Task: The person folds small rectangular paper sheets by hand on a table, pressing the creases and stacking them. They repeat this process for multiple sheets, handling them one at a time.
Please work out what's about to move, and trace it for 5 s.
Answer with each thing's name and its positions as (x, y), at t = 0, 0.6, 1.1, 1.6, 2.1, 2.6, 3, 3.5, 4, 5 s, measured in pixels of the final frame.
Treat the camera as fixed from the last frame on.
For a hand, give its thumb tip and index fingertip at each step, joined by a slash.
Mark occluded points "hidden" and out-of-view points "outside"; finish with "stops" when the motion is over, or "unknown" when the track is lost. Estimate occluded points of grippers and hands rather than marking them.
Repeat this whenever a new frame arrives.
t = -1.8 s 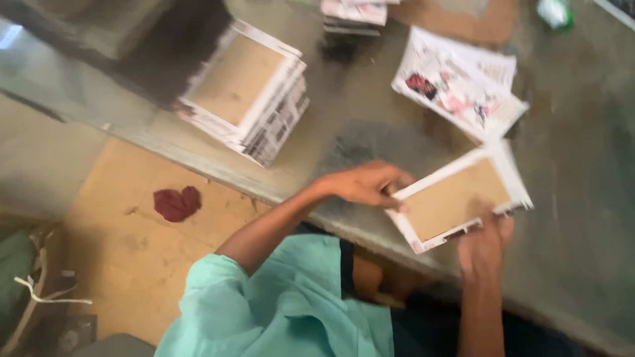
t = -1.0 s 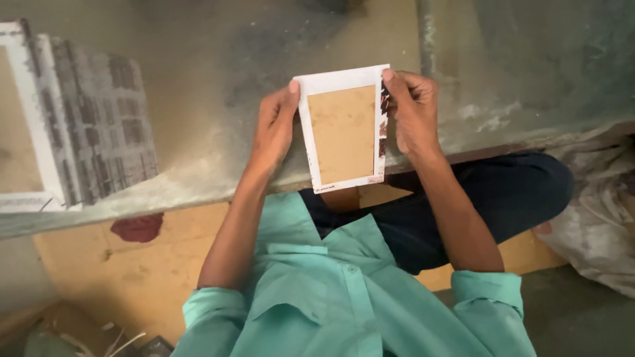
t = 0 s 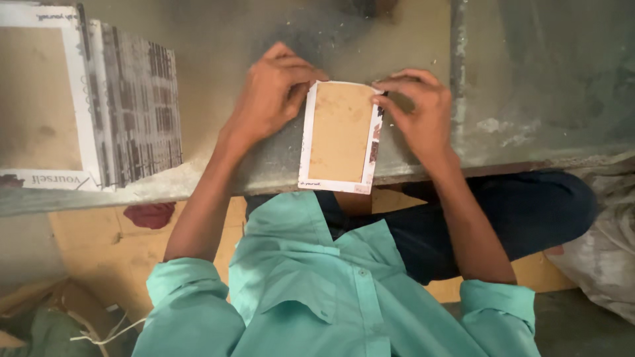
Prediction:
cardboard panel wrapped in printed paper: (340, 135) (340, 138) (338, 128) (330, 130) (333, 123) outside (35, 74) stops
cardboard panel wrapped in printed paper: outside outside outside outside outside outside outside (454, 15) (350, 179) (347, 109)
left hand: (308, 84)/(324, 72) (331, 117)/(341, 93) unknown
right hand: (378, 97)/(380, 81) (346, 138)/(353, 75) (343, 131)/(355, 91) (338, 126)/(415, 59) (326, 160)/(368, 68) (347, 124)/(385, 68) (372, 99)/(382, 97) (404, 111)/(439, 47) (387, 184)/(391, 166) (348, 113)/(355, 81)

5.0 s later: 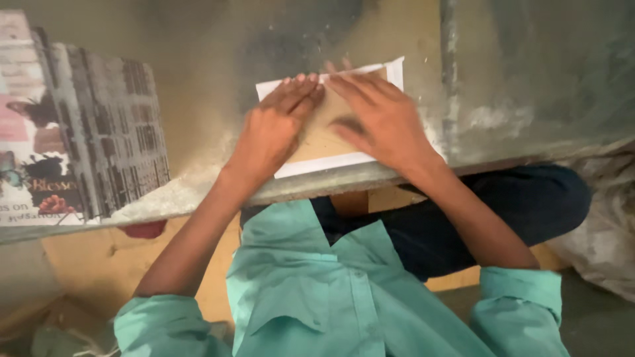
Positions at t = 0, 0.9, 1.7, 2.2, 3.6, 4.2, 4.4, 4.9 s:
cardboard panel wrapped in printed paper: (335, 119) (332, 117) (325, 74) (345, 144) (347, 110) (344, 109) (340, 113) (337, 132)
left hand: (293, 114)/(316, 85) (298, 136)/(263, 87) (290, 125)/(294, 115) (321, 138)/(355, 97) (313, 123)/(330, 100) (291, 132)/(260, 89) (306, 98)/(291, 77) (314, 92)/(323, 90)
right hand: (337, 124)/(341, 92) (338, 131)/(390, 59) (361, 116)/(355, 99) (375, 138)/(377, 107) (344, 127)/(389, 60) (344, 136)/(392, 68) (326, 161)/(342, 93) (374, 113)/(366, 91)

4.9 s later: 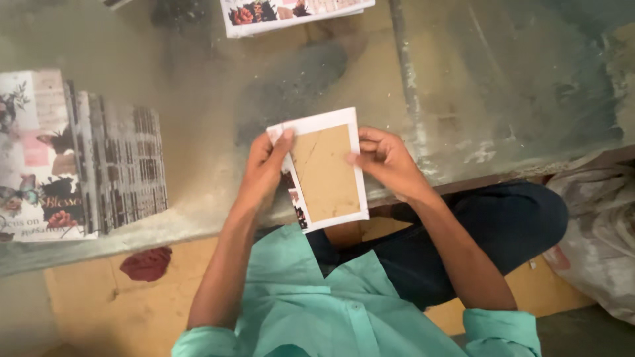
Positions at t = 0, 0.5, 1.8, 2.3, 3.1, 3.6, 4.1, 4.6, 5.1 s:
cardboard panel wrapped in printed paper: (321, 171) (330, 181) (331, 176) (325, 182) (322, 187) (323, 190) (312, 188) (338, 109) (348, 183)
left hand: (297, 137)/(307, 135) (294, 124)/(323, 133) (294, 133)/(307, 145) (302, 133)/(308, 121) (304, 144)/(308, 131) (347, 106)/(367, 77) (356, 76)/(356, 55) (286, 112)/(296, 106) (319, 138)/(329, 141)
right hand: (353, 152)/(345, 134) (370, 124)/(353, 136) (364, 130)/(364, 128) (350, 139)/(352, 119) (327, 183)/(319, 143) (326, 182)/(365, 119) (315, 184)/(368, 116) (367, 150)/(448, 98) (358, 148)/(371, 110)

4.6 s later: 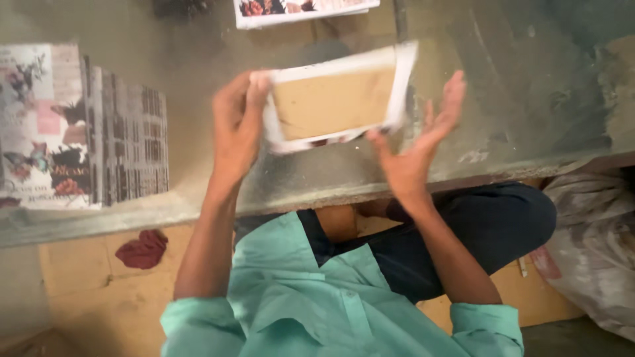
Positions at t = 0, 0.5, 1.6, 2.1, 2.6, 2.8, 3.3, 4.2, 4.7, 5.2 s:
cardboard panel wrapped in printed paper: (337, 101) (345, 175) (332, 166) (332, 168) (333, 168) (330, 169) (327, 175) (329, 174) (326, 162) (320, 164)
left hand: (288, 101)/(297, 97) (317, 131)/(327, 136) (296, 121)/(315, 140) (312, 126)/(321, 138) (309, 138)/(319, 130) (301, 134)/(309, 128) (300, 143)/(303, 128) (323, 162)/(325, 142) unknown
right hand: (363, 143)/(440, 94) (354, 143)/(368, 107) (376, 122)/(362, 132) (364, 131)/(362, 129) (368, 126)/(368, 121) (364, 132)/(362, 119) (354, 139)/(359, 119) (332, 177)/(332, 123) (330, 167)/(336, 134) (324, 163)/(381, 106)

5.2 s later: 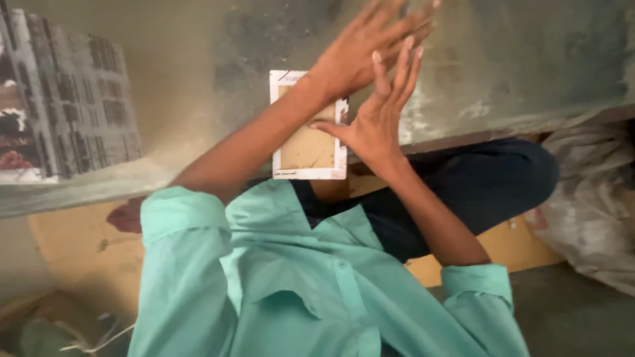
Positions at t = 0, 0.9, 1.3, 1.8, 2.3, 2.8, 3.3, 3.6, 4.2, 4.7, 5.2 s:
cardboard panel wrapped in printed paper: (310, 126) (303, 142) (3, 98) outside outside outside outside stops
left hand: (395, 52)/(418, 21) (330, 87)/(301, 73) outside (67, 107)/(3, 59) outside outside outside outside outside outside outside
right hand: (317, 126)/(382, 60) (311, 149)/(363, 69) (370, 97)/(388, 59) (355, 91)/(363, 58) (363, 92)/(349, 69) (358, 82)/(351, 61) (380, 80)/(356, 51) (370, 67)/(364, 47) (363, 67)/(358, 47) (368, 61)/(364, 41) (389, 33)/(387, 14)

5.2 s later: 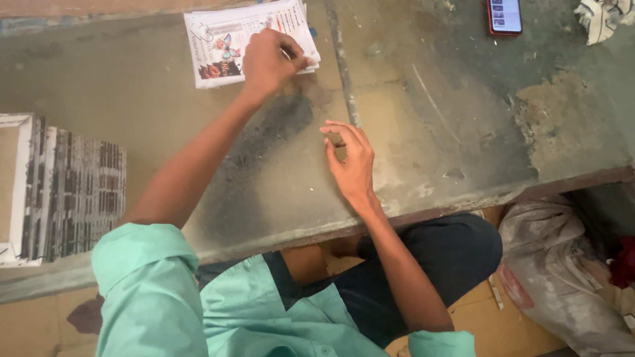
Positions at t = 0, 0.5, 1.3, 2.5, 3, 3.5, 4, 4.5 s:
cardboard panel wrapped in printed paper: (250, 42) (248, 27) (241, 35) (293, 190) (294, 187) (289, 185) (293, 188) (296, 179)
left hand: (304, 58)/(299, 56) (280, 10)/(274, 2) (286, 20)/(276, 12) (263, 178)/(277, 158) (266, 187)/(275, 166) (269, 187)/(272, 168) (261, 192)/(269, 176) (299, 194)/(275, 153)
right hand: (329, 140)/(325, 128) (329, 139)/(325, 126) (294, 81)/(304, 27) (315, 168)/(310, 149) (314, 167)/(312, 156) (284, 194)/(280, 164) (290, 194)/(316, 142) (301, 190)/(323, 136)

